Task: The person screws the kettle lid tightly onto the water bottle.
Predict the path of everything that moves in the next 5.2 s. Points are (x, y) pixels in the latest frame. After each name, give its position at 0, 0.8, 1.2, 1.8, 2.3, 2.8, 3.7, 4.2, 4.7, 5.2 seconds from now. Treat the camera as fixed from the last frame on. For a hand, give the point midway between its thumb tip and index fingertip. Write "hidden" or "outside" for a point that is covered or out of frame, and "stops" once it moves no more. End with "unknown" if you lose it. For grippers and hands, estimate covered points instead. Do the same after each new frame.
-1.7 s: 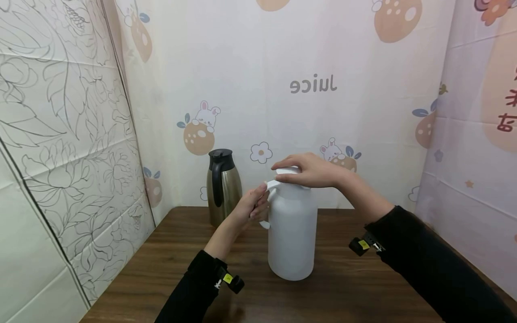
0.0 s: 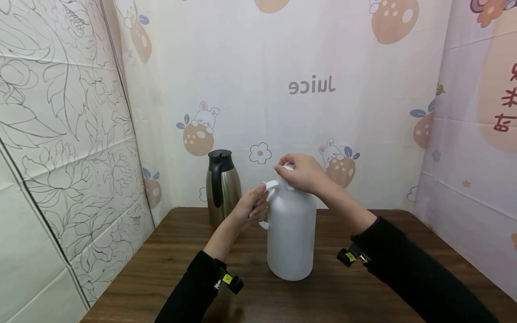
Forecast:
right hand: (285, 169) (284, 168) (284, 174) (283, 175) (282, 172) (281, 171) (284, 178) stops

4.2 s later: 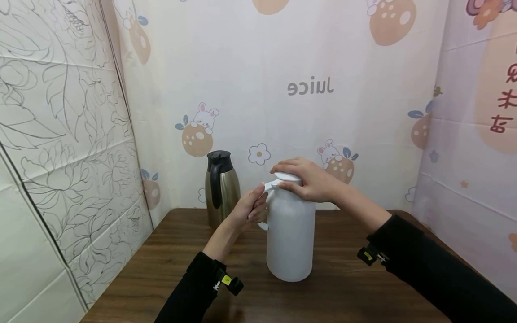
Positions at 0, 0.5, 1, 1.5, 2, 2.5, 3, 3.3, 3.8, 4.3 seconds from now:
left hand: (267, 195) (267, 195) (267, 196) (267, 196) (268, 196) (268, 197) (269, 197) (269, 197) (281, 206) (305, 215)
right hand: (282, 180) (282, 179) (280, 177) (279, 176) (280, 174) (284, 176) (299, 183) (300, 185) (306, 184) (313, 181)

